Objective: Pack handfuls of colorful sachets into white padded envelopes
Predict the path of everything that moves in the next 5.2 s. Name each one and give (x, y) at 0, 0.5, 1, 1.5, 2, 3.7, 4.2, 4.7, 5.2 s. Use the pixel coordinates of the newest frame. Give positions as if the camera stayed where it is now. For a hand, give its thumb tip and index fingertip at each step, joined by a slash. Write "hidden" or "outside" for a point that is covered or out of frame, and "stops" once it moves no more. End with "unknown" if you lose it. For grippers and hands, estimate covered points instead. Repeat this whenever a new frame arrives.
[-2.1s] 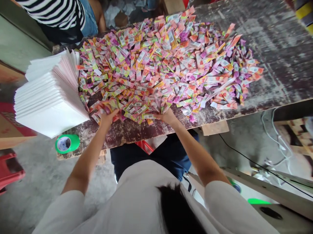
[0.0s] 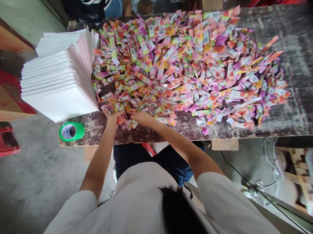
white padded envelope: (60, 103) (60, 103) (60, 103) (60, 103) (60, 103) (60, 103) (60, 103) (63, 106) (103, 118)
bunch of colorful sachets: (129, 120) (133, 124) (170, 112) (173, 116) (169, 117) (145, 127) (146, 130) (151, 126) (167, 127)
small handful of colorful sachets: (114, 110) (122, 112) (131, 113) (131, 113) (117, 106) hidden hidden hidden hidden
right hand: (136, 120)/(131, 121) (137, 122)/(135, 122) (160, 117)/(163, 111) (164, 121)/(167, 117) (161, 122)/(162, 119) (143, 140)/(144, 133) (139, 145)/(144, 142) (144, 137)/(149, 137) (156, 136)/(159, 135)

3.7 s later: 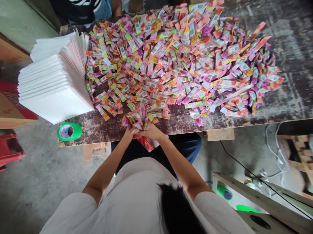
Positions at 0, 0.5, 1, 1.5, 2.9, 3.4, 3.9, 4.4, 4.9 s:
white padded envelope: (57, 105) (57, 105) (57, 107) (96, 116) (112, 117) (113, 116) (114, 112) (117, 115) (116, 112)
bunch of colorful sachets: (137, 122) (138, 124) (144, 121) (159, 120) (142, 120) (137, 122) (140, 121) (141, 119) (143, 118)
right hand: (135, 133)/(136, 128) (132, 139)/(137, 136) (137, 132)/(143, 132) (149, 130)/(153, 129) (143, 123)/(144, 117) (139, 122)/(140, 118) (139, 121)/(138, 117) (140, 117)/(139, 115) (142, 118)/(141, 114)

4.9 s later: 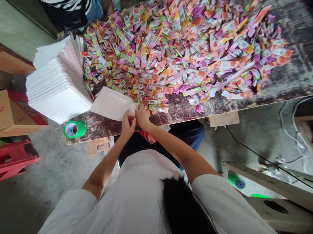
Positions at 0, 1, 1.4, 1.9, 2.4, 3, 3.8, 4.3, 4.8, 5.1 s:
white padded envelope: (112, 105) (110, 105) (116, 111) (115, 110) (115, 116) (118, 103) (123, 115) (122, 113) (128, 116) (129, 117)
bunch of colorful sachets: (141, 110) (135, 117) (136, 125) (134, 121) hidden hidden hidden hidden hidden hidden
left hand: (134, 120)/(129, 111) (131, 116)/(130, 113) (133, 120)/(135, 120) (136, 127)/(137, 127) (137, 133)/(135, 139) (134, 119)/(134, 118) (139, 131)/(139, 135) (137, 133)/(137, 136) (131, 131)/(134, 130) (131, 127)/(132, 131)
right hand: (139, 110)/(139, 107) (133, 120)/(130, 107) (133, 121)/(131, 117) (135, 125)/(130, 114) (133, 125)/(126, 121) (134, 121)/(132, 122) unknown

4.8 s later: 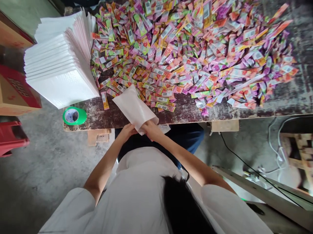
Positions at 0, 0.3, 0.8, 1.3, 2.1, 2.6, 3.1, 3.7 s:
white padded envelope: (134, 109) (135, 110) (132, 111) (133, 113) (132, 108) (164, 101) (165, 37) hidden
left hand: (137, 125)/(139, 124) (137, 121)/(137, 125) (138, 121)/(138, 109) (132, 139)/(137, 127) (126, 111)/(125, 112) (121, 118)/(125, 118) (117, 110)/(120, 112) (118, 111)/(117, 111)
right hand: (143, 132)/(139, 127) (140, 133)/(140, 134) (178, 137)/(173, 134) (151, 124)/(147, 125) (140, 109)/(141, 111) (170, 86)/(171, 88) outside (158, 41)/(156, 43)

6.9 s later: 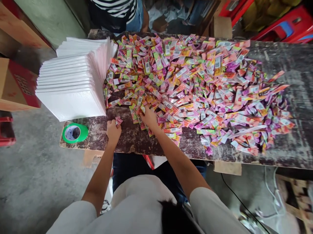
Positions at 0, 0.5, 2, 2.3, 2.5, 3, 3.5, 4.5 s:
bunch of colorful sachets: (144, 110) (173, 106) (205, 95) (195, 110) (175, 120) (196, 131) (177, 129) (210, 141)
small handful of colorful sachets: (118, 121) (113, 103) (118, 96) (146, 104) (149, 103) (130, 104) (159, 115) (144, 110)
left hand: (119, 125)/(118, 124) (117, 109)/(110, 103) (128, 96)/(127, 98) (154, 107)/(148, 104) (156, 106)/(151, 106) (138, 99)/(136, 101) (160, 119)/(159, 116) (152, 116)/(147, 112)
right hand: (140, 113)/(142, 109) (165, 106)/(165, 104) (191, 96)/(189, 93) (182, 111)/(184, 111) (169, 123)/(173, 122) (191, 134)/(192, 131) (175, 133)/(174, 125) (207, 147)/(210, 144)

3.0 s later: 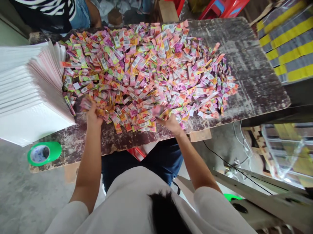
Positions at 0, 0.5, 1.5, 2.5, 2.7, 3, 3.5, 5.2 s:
bunch of colorful sachets: (162, 114) (151, 117) (180, 119) (190, 105) (183, 98) (180, 99) (204, 109) (136, 131)
small handful of colorful sachets: (94, 107) (129, 109) (113, 108) (151, 105) (165, 106) (165, 120) (163, 95) hidden
left hand: (100, 100)/(99, 102) (132, 112)/(131, 110) (123, 112)/(117, 109) (156, 113)/(154, 111) (165, 112)/(166, 110) (165, 116)/(164, 116) (164, 102)/(163, 102) (134, 137)/(130, 123)
right hand: (159, 118)/(159, 115) (150, 121)/(147, 114) (179, 125)/(181, 121) (182, 104)/(183, 107) (173, 99)/(181, 98) (172, 103)/(179, 99) (193, 110)/(196, 109) (129, 145)/(130, 136)

